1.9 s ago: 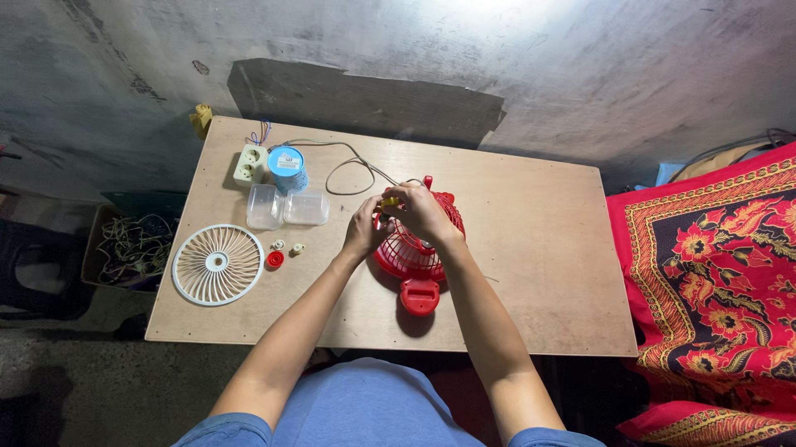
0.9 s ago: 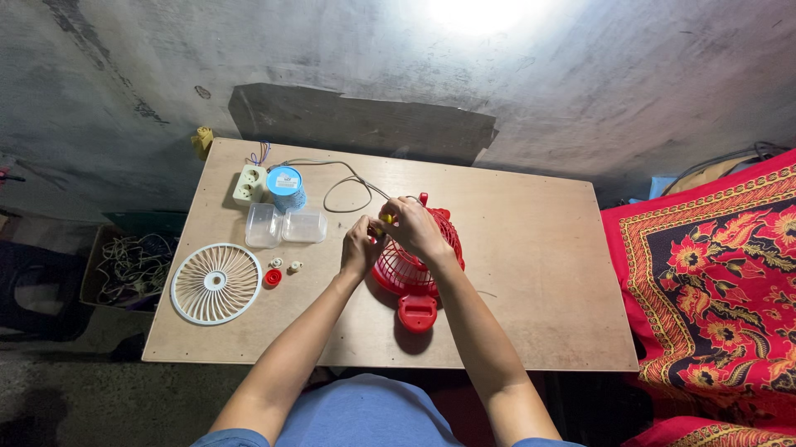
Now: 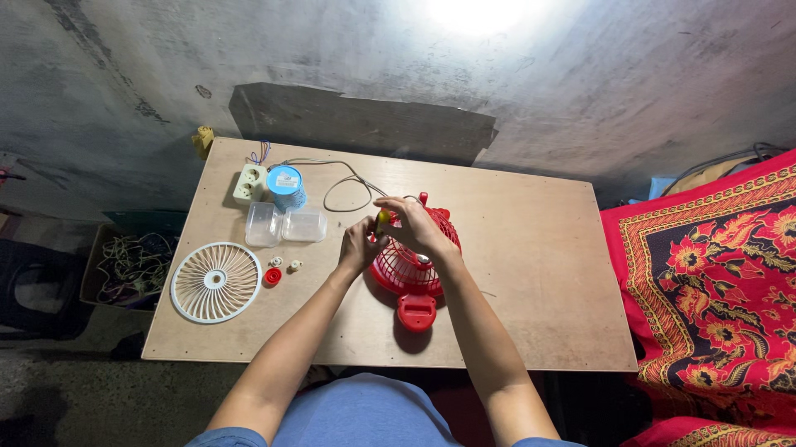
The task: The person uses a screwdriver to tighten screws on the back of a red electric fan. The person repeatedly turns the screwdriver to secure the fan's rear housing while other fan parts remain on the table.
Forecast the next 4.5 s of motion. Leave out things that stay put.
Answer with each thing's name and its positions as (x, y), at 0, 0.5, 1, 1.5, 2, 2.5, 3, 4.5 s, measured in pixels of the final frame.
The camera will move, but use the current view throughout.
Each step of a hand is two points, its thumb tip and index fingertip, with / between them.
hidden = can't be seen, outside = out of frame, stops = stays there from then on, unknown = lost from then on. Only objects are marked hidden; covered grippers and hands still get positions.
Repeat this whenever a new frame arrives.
left hand: (386, 235)/(381, 227) (385, 229)/(381, 221) (394, 234)/(376, 209) (385, 230)/(382, 222) (384, 227)/(380, 219) (390, 231)/(373, 215) (385, 234)/(379, 211) (385, 234)/(382, 220)

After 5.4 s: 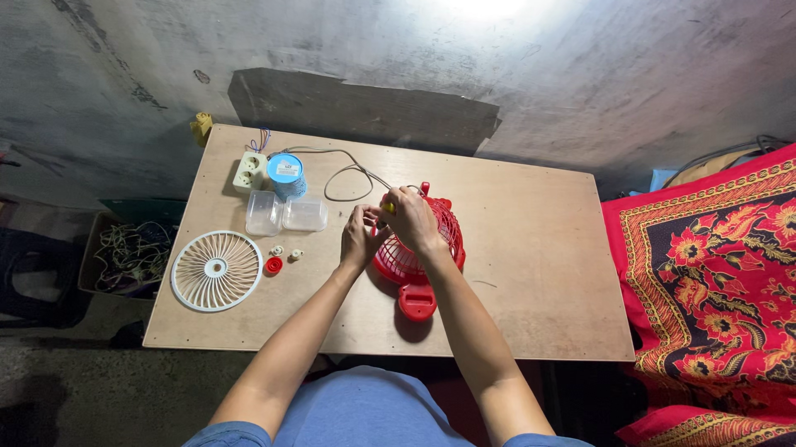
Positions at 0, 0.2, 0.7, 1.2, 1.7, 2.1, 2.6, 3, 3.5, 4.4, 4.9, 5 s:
yellow and black screwdriver: (387, 210) (381, 209) (384, 210) (382, 213) (383, 209) (393, 164) (432, 167) (438, 149) (440, 153) (436, 182) (435, 189) (435, 191)
red electric fan: (418, 248) (418, 248) (418, 248) (418, 248) (418, 248) (418, 248) (416, 205) (420, 186) (421, 189) (432, 196) stops
left hand: (389, 230)/(374, 212) (383, 226)/(376, 217) (386, 229)/(373, 210) (385, 230)/(384, 219) (387, 220)/(379, 215) (406, 179)/(405, 176) (416, 229)/(406, 171) (424, 212)/(413, 154) (421, 215)/(414, 158) (439, 189)/(435, 169) (435, 196)/(435, 176) (432, 200)/(437, 179)
right hand: (374, 212)/(388, 204) (375, 216)/(385, 191) (375, 214)/(388, 206) (379, 216)/(379, 204) (391, 196)/(396, 184) (412, 200)/(409, 189) (446, 188)/(446, 176) (449, 171)/(453, 160) (447, 174)/(451, 163) (426, 208)/(425, 203) (425, 215)/(424, 211) (429, 212)/(429, 198)

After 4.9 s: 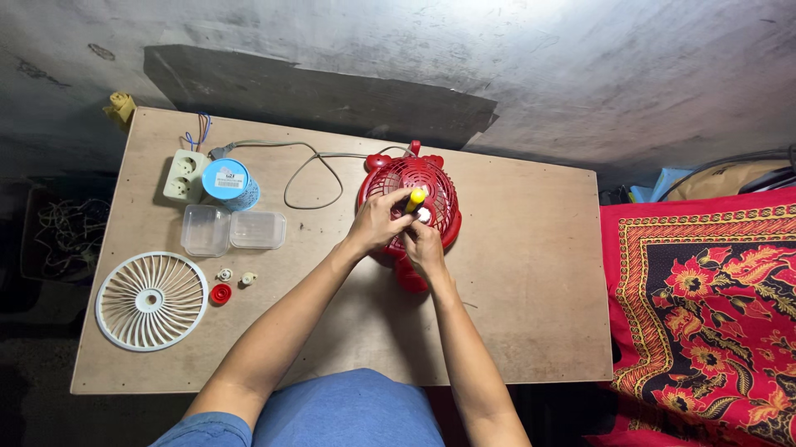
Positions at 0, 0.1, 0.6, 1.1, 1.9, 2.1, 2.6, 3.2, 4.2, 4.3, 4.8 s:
left hand: (412, 215)/(414, 189) (409, 220)/(416, 193) (403, 230)/(421, 201) (411, 219)/(405, 205) (408, 219)/(401, 206) (408, 225)/(410, 207) (408, 219)/(402, 206) (407, 228)/(409, 198) (419, 228)/(407, 198) (414, 221)/(405, 203) (408, 223)/(413, 202)
right hand: (402, 228)/(401, 222) (406, 229)/(407, 211) (417, 222)/(405, 204) (405, 197)/(420, 187) (405, 205)/(425, 197) (408, 216)/(403, 193) (400, 206)/(424, 205) (406, 212)/(415, 204) (406, 209)/(428, 204) (403, 207)/(428, 206) (412, 218)/(406, 200)

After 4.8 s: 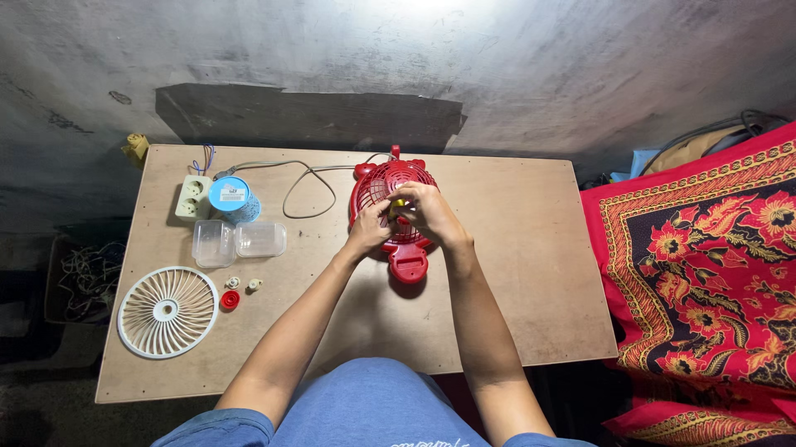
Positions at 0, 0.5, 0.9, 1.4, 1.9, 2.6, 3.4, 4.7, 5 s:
left hand: (397, 222)/(399, 203) (392, 219)/(390, 204) (394, 225)/(398, 204) (397, 217)/(388, 208) (402, 221)/(384, 195) (396, 221)/(390, 189) (400, 226)/(387, 198) (392, 223)/(391, 208) (399, 223)/(383, 202)
right hand: (397, 212)/(389, 196) (383, 200)/(400, 188) (397, 210)/(387, 197) (387, 205)/(396, 187) (387, 205)/(398, 197) (391, 205)/(398, 194) (385, 204)/(399, 196) (392, 209)/(385, 202) (383, 212)/(397, 201)

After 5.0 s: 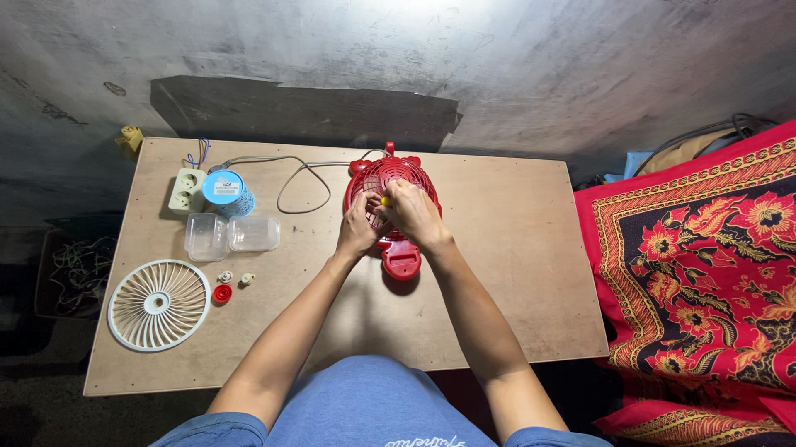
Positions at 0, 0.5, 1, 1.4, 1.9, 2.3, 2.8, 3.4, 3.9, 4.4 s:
right hand: (379, 209)/(393, 198) (388, 213)/(374, 198) (373, 203)/(391, 201) (384, 216)/(374, 187) (382, 204)/(398, 196) (386, 213)/(376, 186) (379, 198)/(399, 197) (383, 209)/(399, 199) (389, 215)/(378, 193) (380, 206)/(398, 196)

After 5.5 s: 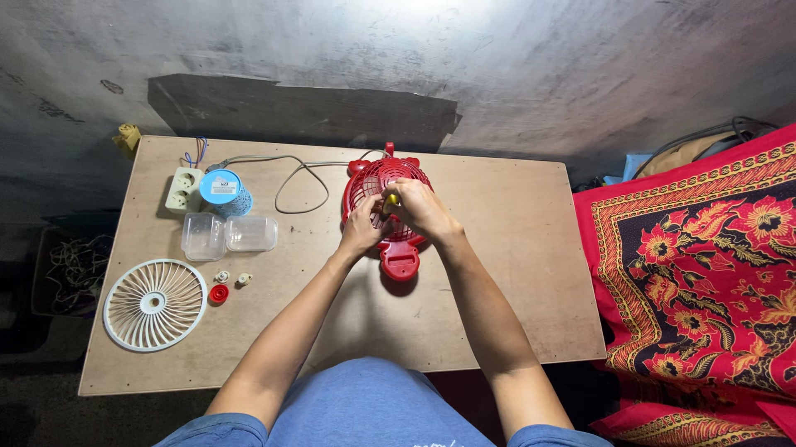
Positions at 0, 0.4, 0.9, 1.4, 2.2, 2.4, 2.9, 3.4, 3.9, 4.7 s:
right hand: (390, 210)/(388, 198) (383, 215)/(381, 186) (379, 209)/(397, 200) (386, 212)/(381, 198) (384, 209)/(386, 198) (373, 207)/(395, 199) (386, 210)/(385, 200) (382, 210)/(380, 187) (372, 205)/(391, 204) (376, 206)/(392, 200)

